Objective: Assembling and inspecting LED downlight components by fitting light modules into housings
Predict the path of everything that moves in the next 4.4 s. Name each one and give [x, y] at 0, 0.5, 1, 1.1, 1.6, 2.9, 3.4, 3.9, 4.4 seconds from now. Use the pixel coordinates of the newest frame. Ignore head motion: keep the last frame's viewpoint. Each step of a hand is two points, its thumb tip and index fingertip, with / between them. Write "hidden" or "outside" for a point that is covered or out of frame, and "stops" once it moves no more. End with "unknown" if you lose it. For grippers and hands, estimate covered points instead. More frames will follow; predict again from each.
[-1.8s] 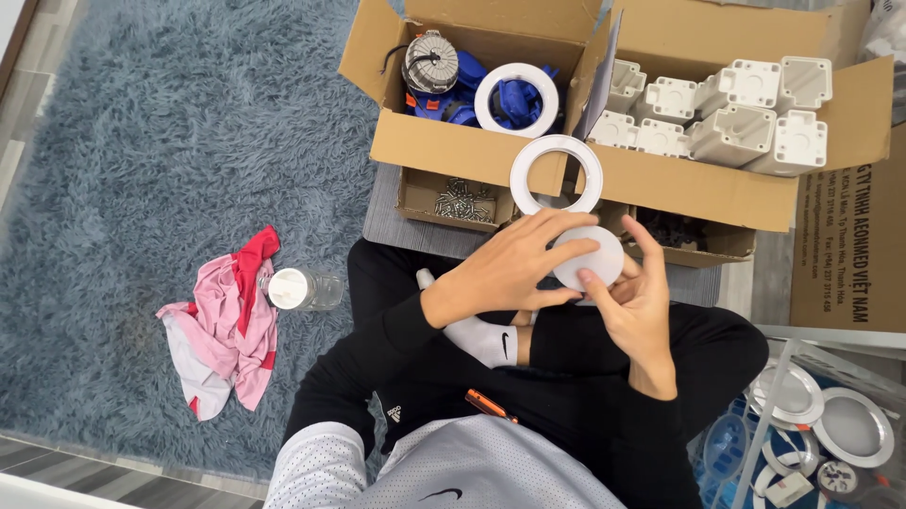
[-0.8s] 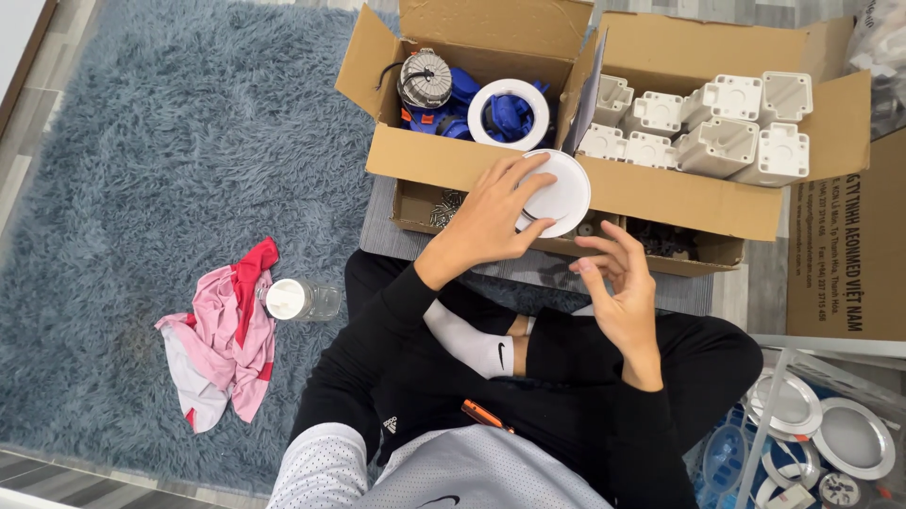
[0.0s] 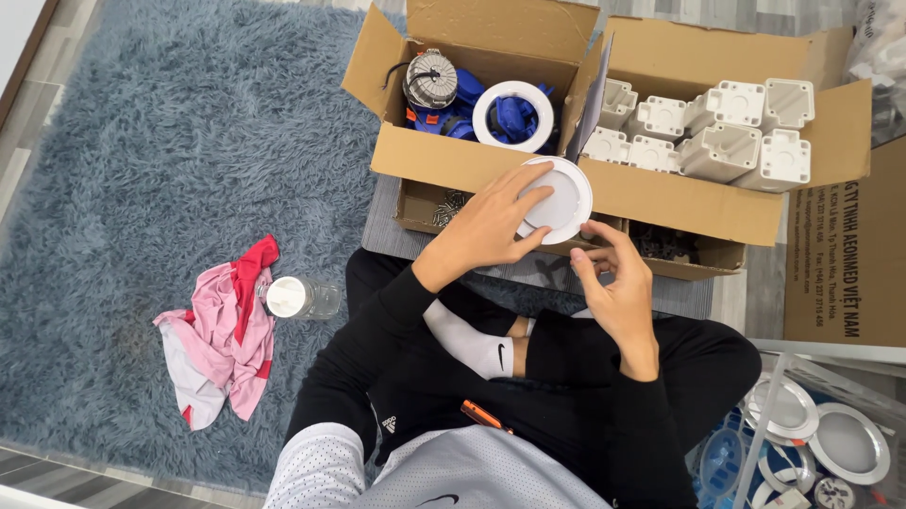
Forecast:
gray finned LED module: [430, 81] [430, 81] [430, 81] [430, 81] [430, 81] [464, 83] [550, 170] [575, 176] [558, 195]
left hand: [544, 230]/[553, 191] [546, 231]/[552, 193] [549, 230]/[552, 186] [549, 230]/[550, 183] [551, 229]/[552, 180] [486, 117]/[452, 36] [583, 215]/[533, 131] [554, 182]/[549, 147] [554, 205]/[554, 166]
right hand: [575, 251]/[588, 224] [568, 245]/[584, 223] [562, 249]/[579, 226] [561, 249]/[579, 226] [562, 249]/[578, 225] [559, 248]/[568, 220] [558, 228]/[588, 196] [611, 203]/[624, 186] [584, 189]/[601, 189]

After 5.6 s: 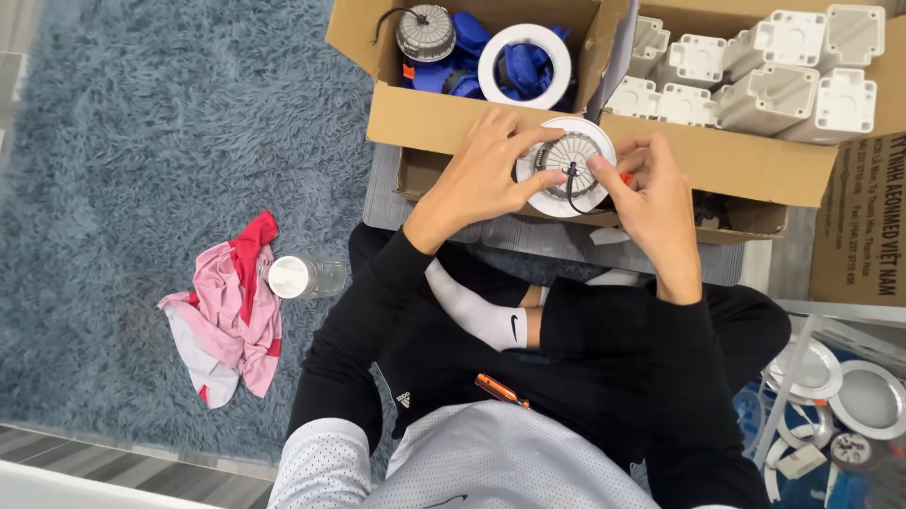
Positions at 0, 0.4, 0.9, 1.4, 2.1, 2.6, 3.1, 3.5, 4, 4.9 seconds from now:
white downlight trim ring: [566, 167] [566, 167] [589, 171] [589, 168] [655, 223] [643, 253] [617, 279] [597, 289] [629, 308] [801, 371]
gray finned LED module: [569, 164] [568, 165] [571, 169] [568, 172] [586, 223] [587, 254] [578, 274] [568, 290] [593, 310] hidden
left hand: [563, 179]/[561, 136] [566, 200]/[588, 139] [568, 202]/[596, 146] [569, 201]/[589, 152] [590, 273]/[598, 191] [601, 301]/[598, 208] [596, 310]/[593, 232] [578, 317]/[579, 258] [616, 348]/[612, 269] [593, 364]/[608, 327]
right hand: [591, 159]/[620, 152] [592, 158]/[627, 144] [594, 154]/[620, 153] [593, 158]/[618, 158] [640, 283]/[654, 179] [590, 326]/[626, 198] [582, 330]/[609, 222] [584, 344]/[596, 239] [623, 345]/[627, 251] [820, 384]/[827, 368]

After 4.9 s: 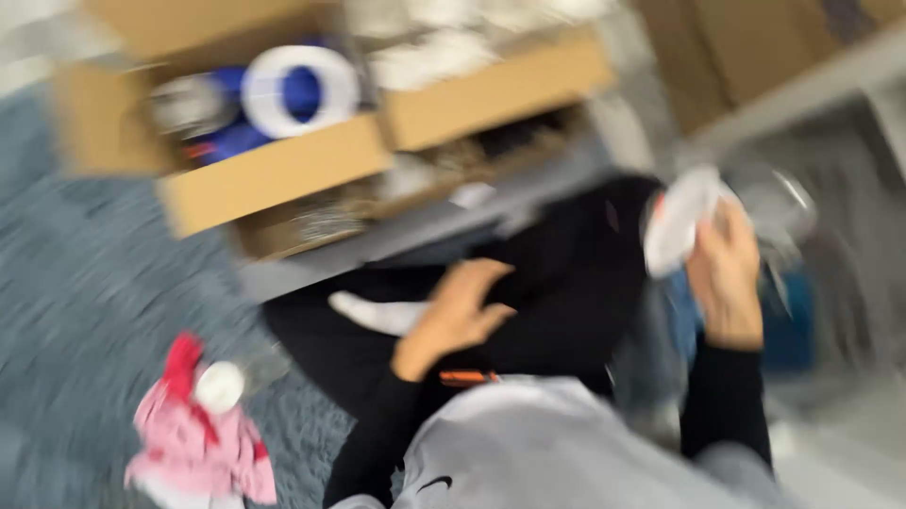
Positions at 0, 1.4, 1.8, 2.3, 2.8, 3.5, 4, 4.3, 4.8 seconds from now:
white downlight trim ring: [682, 221] [766, 213] stops
white downlight trim ring: [300, 92] [300, 92] [300, 92] [306, 76] [292, 70] [328, 135] stops
left hand: [511, 309]/[507, 269] [446, 303]/[443, 280] [323, 174]/[324, 153] [278, 65]/[261, 36] [270, 54]/[275, 48] [337, 173]/[345, 167] [353, 177]/[359, 173] [354, 176]/[359, 175] [346, 175]/[350, 177]
right hand: [704, 223]/[707, 205] [811, 198]/[793, 227] [697, 163]/[720, 151] [621, 182]/[628, 176] [619, 181]/[624, 176] [400, 223]/[396, 179] [358, 206]/[393, 191] [358, 207]/[386, 191] [383, 191]/[383, 165]

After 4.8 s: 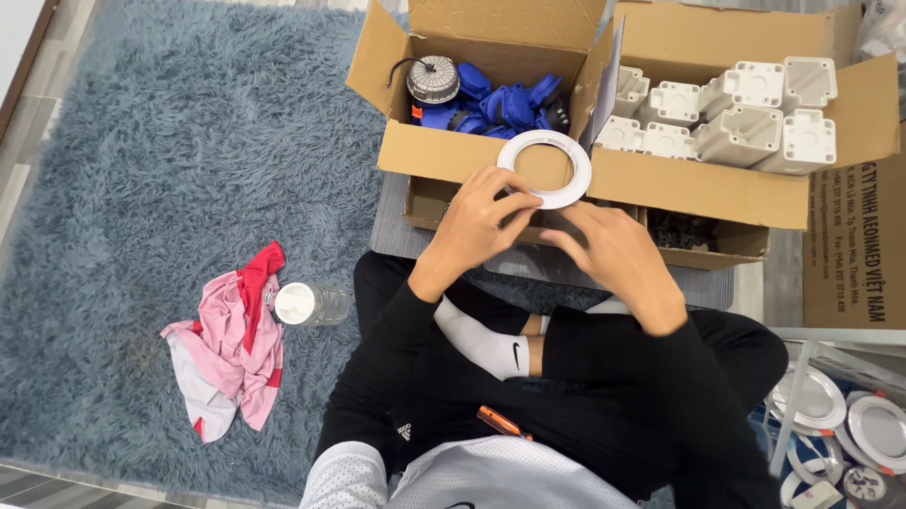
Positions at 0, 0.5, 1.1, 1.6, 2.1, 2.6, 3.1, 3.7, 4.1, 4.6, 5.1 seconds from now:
white downlight trim ring: [544, 170] [552, 186] [552, 193] [553, 193] [556, 198] [558, 198] [558, 198] [559, 197] [560, 197] [547, 184] [545, 188]
white diffuser disc: hidden [648, 230] [621, 232] [581, 230] [557, 201] [557, 200] [557, 200] [557, 199] [559, 197] [547, 184] [545, 188]
left hand: [531, 205]/[535, 208] [538, 224]/[541, 221] [540, 240]/[539, 233] [583, 269]/[591, 222] [559, 234]/[564, 197] [562, 236]/[559, 195] [560, 224]/[558, 193] [559, 217]/[555, 193] [560, 231]/[560, 187] [553, 216]/[547, 171] [472, 115]/[449, 61]
right hand: [549, 232]/[558, 212] [666, 240]/[684, 228] [638, 243]/[655, 223] [598, 243]/[611, 219] [600, 228]/[608, 210] [577, 229]/[585, 214] [575, 230]/[583, 215] [575, 228]/[583, 214] [576, 229]/[584, 214] [574, 255]/[583, 237] [542, 309]/[544, 296]

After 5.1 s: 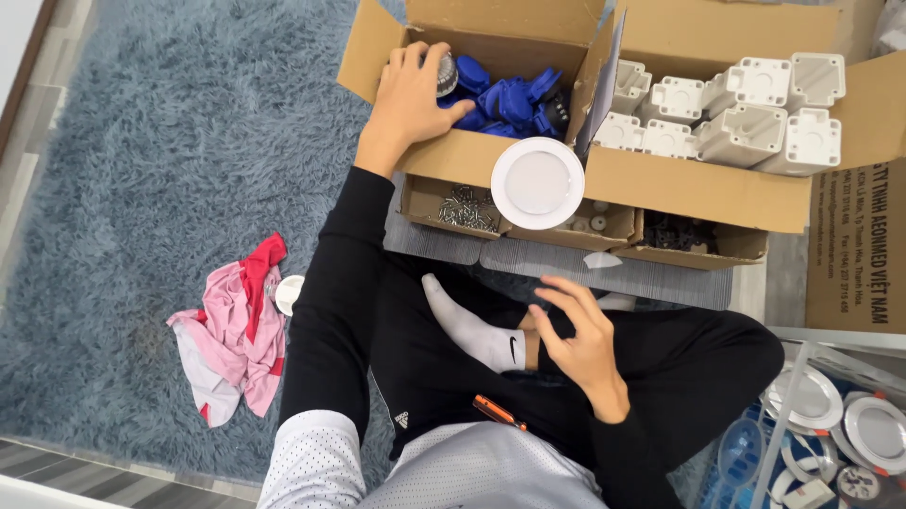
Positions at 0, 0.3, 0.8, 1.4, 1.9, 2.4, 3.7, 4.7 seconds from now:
gray finned LED module: [436, 73] [437, 71] [439, 57] [496, 301] [512, 316] [522, 322] stops
left hand: [470, 108]/[446, 51] [443, 94]/[448, 55] [435, 89]/[446, 24] [526, 352]/[514, 258] [526, 344]/[512, 281] [519, 338]/[516, 302] [517, 323]/[517, 287] [519, 319]/[524, 285]
right hand: [536, 306]/[537, 294] [534, 311]/[535, 299] [541, 313]/[540, 299] [521, 342]/[538, 309] [517, 348]/[531, 327] [536, 345]/[549, 316] [544, 317]/[558, 300] [539, 322]/[545, 298]

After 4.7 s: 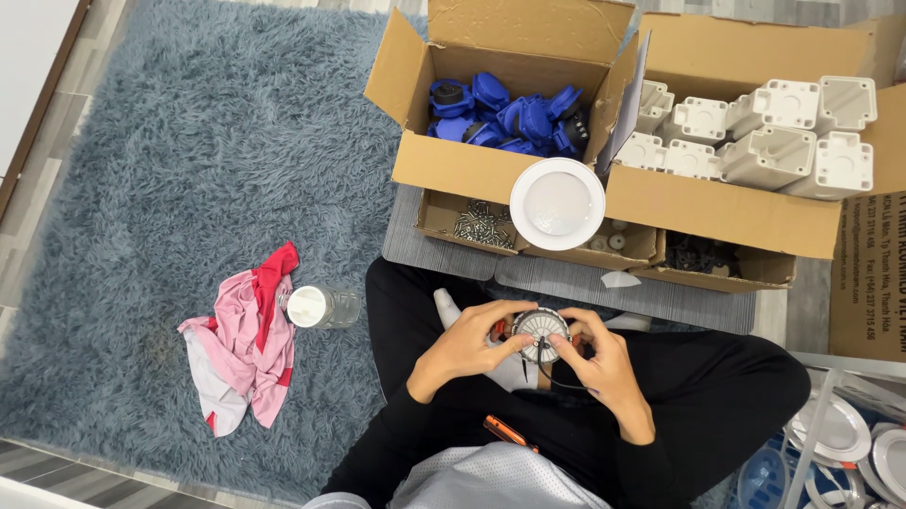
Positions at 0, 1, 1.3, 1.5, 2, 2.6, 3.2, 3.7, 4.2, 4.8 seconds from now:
white downlight trim ring: [558, 204] [558, 204] [558, 204] [558, 204] [558, 204] [558, 204] [558, 204] [564, 205] [568, 205] [590, 312]
gray finned LED module: [539, 335] [539, 331] [540, 329] [541, 328] [561, 239] [563, 201] [561, 202] [561, 206] [562, 204] [562, 309]
left hand: [533, 336]/[539, 301] [533, 343]/[535, 303] [533, 341]/[537, 304] [534, 342]/[538, 304] [551, 247]/[557, 212] [551, 199]/[555, 168] [552, 203]/[553, 176] [550, 241]/[586, 184] [547, 242]/[586, 185] [561, 359]/[585, 281]
right hand: [553, 339]/[559, 315] [552, 336]/[561, 315] [552, 336]/[561, 315] [554, 334]/[562, 313] [575, 239]/[600, 216] [577, 195]/[598, 185] [572, 200]/[598, 186] [573, 201]/[612, 174] [576, 198]/[618, 172] [600, 383]/[610, 251]

